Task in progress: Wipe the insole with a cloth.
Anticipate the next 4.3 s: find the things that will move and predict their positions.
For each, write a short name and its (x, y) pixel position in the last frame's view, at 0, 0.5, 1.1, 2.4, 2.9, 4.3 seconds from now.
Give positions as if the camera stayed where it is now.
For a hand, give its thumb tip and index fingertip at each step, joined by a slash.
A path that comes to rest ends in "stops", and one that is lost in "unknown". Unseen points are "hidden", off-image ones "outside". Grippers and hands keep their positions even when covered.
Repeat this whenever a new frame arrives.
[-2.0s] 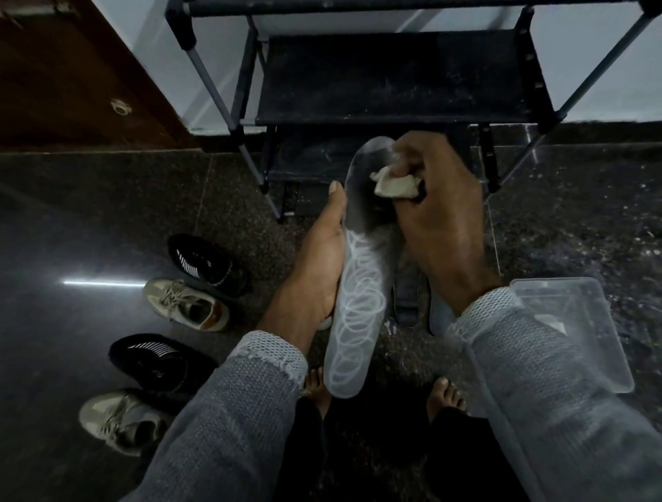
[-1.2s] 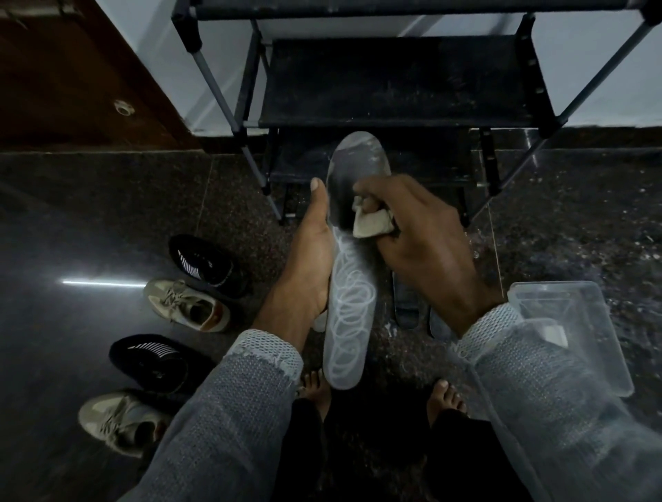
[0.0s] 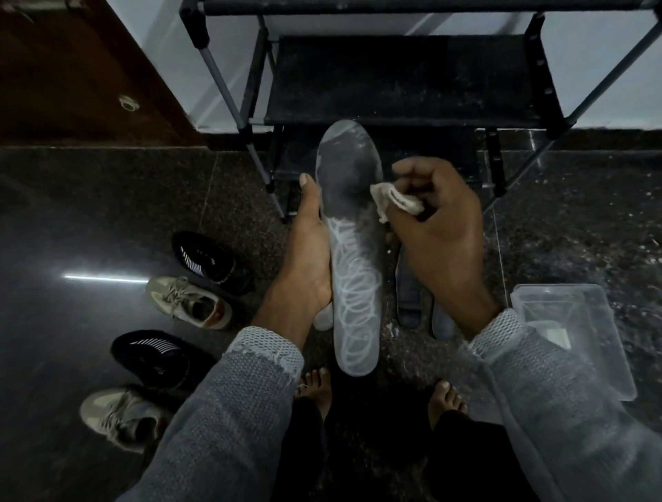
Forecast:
small beige cloth: (394, 200) (402, 194) (378, 210) (354, 223) (352, 226) (355, 231)
left hand: (308, 179)/(373, 191) (315, 180)/(372, 194) (318, 185)/(366, 196) (308, 185)/(356, 198) (312, 185)/(359, 192) (310, 184)/(358, 188)
right hand: (382, 192)/(396, 170) (393, 190)/(406, 157) (371, 211)/(377, 167) (342, 220)/(348, 191) (339, 222)/(340, 199) (344, 232)/(343, 219)

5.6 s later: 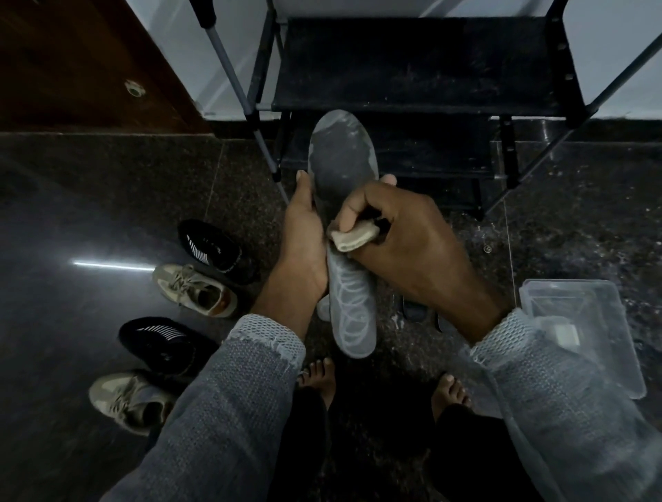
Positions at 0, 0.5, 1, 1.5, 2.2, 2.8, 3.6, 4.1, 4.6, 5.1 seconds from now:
gray insole with white marks: (346, 234) (362, 237) (364, 236) (354, 223) (355, 206) (353, 213) (345, 205) (336, 205) stops
small beige cloth: (354, 236) (371, 204) (375, 206) (402, 186) (394, 194) (381, 207) (371, 215) (357, 224) (357, 221) (352, 216)
left hand: (307, 173)/(362, 180) (329, 174)/(379, 180) (333, 174)/(383, 179) (312, 167)/(369, 168) (325, 164)/(378, 169) (329, 168)/(384, 173) (312, 168)/(361, 167) (306, 169)/(355, 166) (307, 166)/(361, 167) (306, 165)/(355, 170)
right hand: (342, 239)/(343, 229) (363, 207)/(365, 197) (366, 210)/(366, 200) (384, 188)/(399, 177) (377, 190)/(389, 187) (375, 210)/(370, 200) (358, 220)/(360, 208) (342, 228)/(345, 208) (345, 224)/(346, 215) (335, 219)/(343, 207)

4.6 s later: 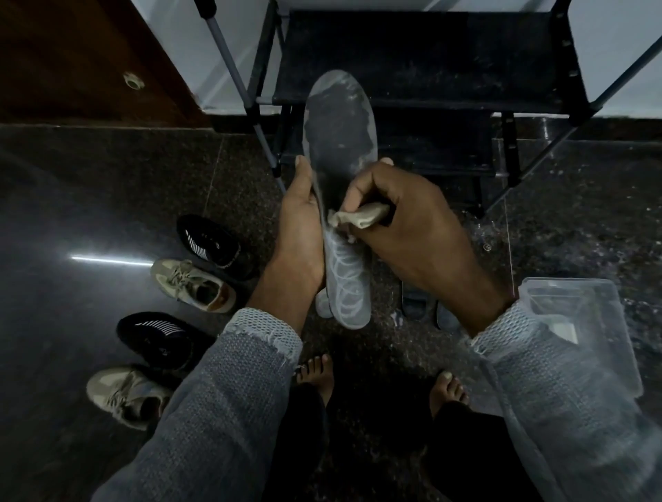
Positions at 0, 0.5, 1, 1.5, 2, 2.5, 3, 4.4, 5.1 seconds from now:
gray insole with white marks: (339, 199) (339, 198) (331, 201) (325, 199) (344, 194) (344, 195) (335, 196) (333, 195) (353, 200)
small beige cloth: (358, 216) (354, 212) (346, 228) (343, 243) (389, 182) (376, 203) (370, 213) (352, 234) (376, 195)
left hand: (308, 160)/(363, 162) (307, 159)/(356, 165) (299, 163)/(358, 165) (290, 158)/(353, 167) (308, 158)/(355, 161) (309, 162)/(362, 165) (299, 165)/(358, 170) (296, 158)/(360, 162) (322, 165)/(372, 170)
right hand: (346, 220)/(348, 210) (336, 214)/(344, 202) (327, 233)/(339, 223) (330, 249)/(338, 232) (373, 180)/(398, 177) (368, 206)/(374, 196) (352, 214)/(367, 207) (337, 239)/(350, 227) (373, 193)/(374, 188)

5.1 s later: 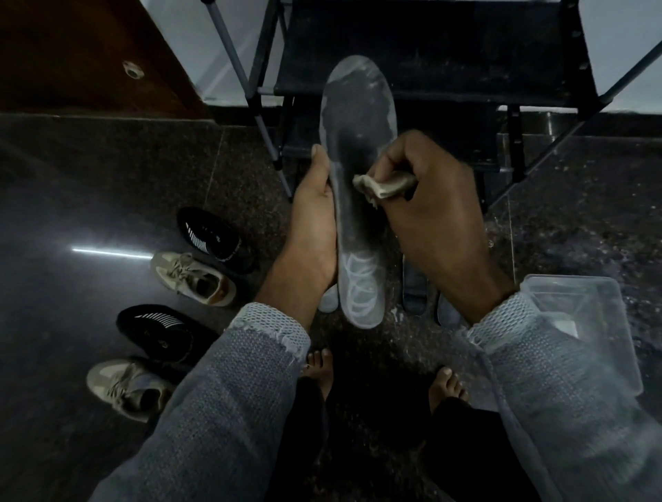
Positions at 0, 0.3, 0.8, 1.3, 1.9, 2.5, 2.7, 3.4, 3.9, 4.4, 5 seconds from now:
gray insole with white marks: (356, 193) (350, 193) (341, 182) (344, 156) (344, 143) (336, 146) (333, 144) (333, 146) (336, 148) (334, 147) (340, 148)
small beige cloth: (380, 187) (370, 204) (373, 204) (392, 179) (378, 193) (367, 211) (365, 206) (359, 214) (354, 218) (349, 207) (353, 202)
left hand: (324, 156)/(376, 161) (319, 155)/(367, 161) (304, 148)/(366, 153) (313, 146)/(384, 152) (313, 154)/(386, 159) (308, 147)/(369, 148) (307, 151)/(371, 149) (308, 147)/(383, 153) (311, 144)/(381, 156) (311, 144)/(381, 157) (315, 146)/(376, 155)
right hand: (376, 185)/(377, 179) (363, 206)/(371, 199) (359, 203)/(377, 200) (374, 181)/(395, 175) (362, 184)/(379, 187) (354, 211)/(365, 204) (352, 206)/(367, 200) (346, 213)/(357, 207) (340, 223)/(349, 209) (331, 211)/(349, 197) (337, 200)/(353, 196)

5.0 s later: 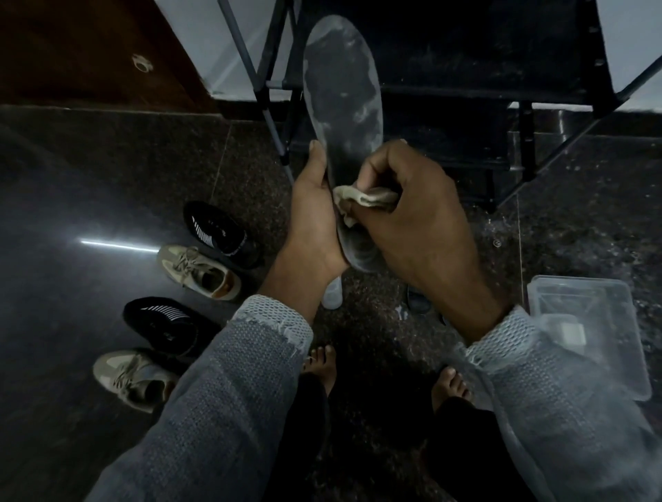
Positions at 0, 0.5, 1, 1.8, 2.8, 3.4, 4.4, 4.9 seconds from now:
gray insole with white marks: (349, 143) (349, 145) (344, 137) (348, 116) (342, 117) (342, 120) stops
small beige cloth: (361, 198) (365, 200) (387, 171) (387, 188) (368, 214) (364, 204) (361, 195) (376, 202)
right hand: (345, 195)/(361, 191) (348, 195)/(367, 191) (376, 178)/(402, 165) (370, 190)/(392, 180) (351, 216)/(362, 209) (354, 199)/(365, 200) (345, 190)/(365, 190) (360, 202)/(378, 196)

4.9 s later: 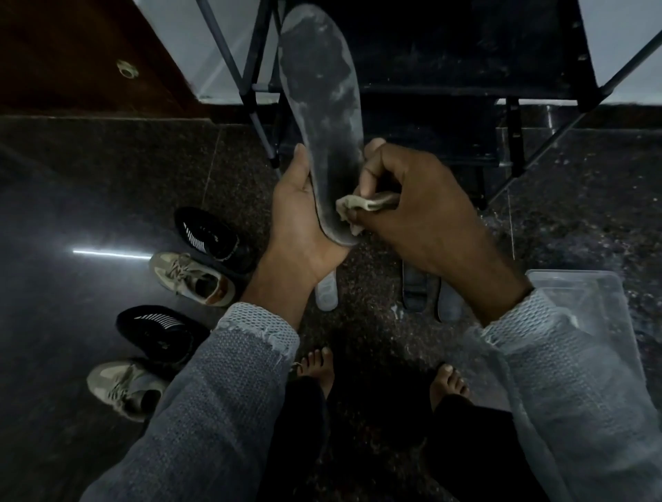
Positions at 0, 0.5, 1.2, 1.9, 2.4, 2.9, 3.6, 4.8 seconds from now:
gray insole with white marks: (329, 124) (328, 124) (337, 114) (336, 159) (346, 164) (356, 169) (356, 170) (369, 175)
small beige cloth: (363, 204) (357, 210) (378, 183) (375, 193) (387, 187) (392, 184) (388, 191) (402, 173)
right hand: (348, 204)/(365, 198) (343, 211)/(359, 202) (363, 188)/(383, 178) (363, 195)/(374, 189) (384, 190)/(382, 182) (392, 186)/(386, 175) (376, 189)/(384, 183) (403, 174)/(401, 166)

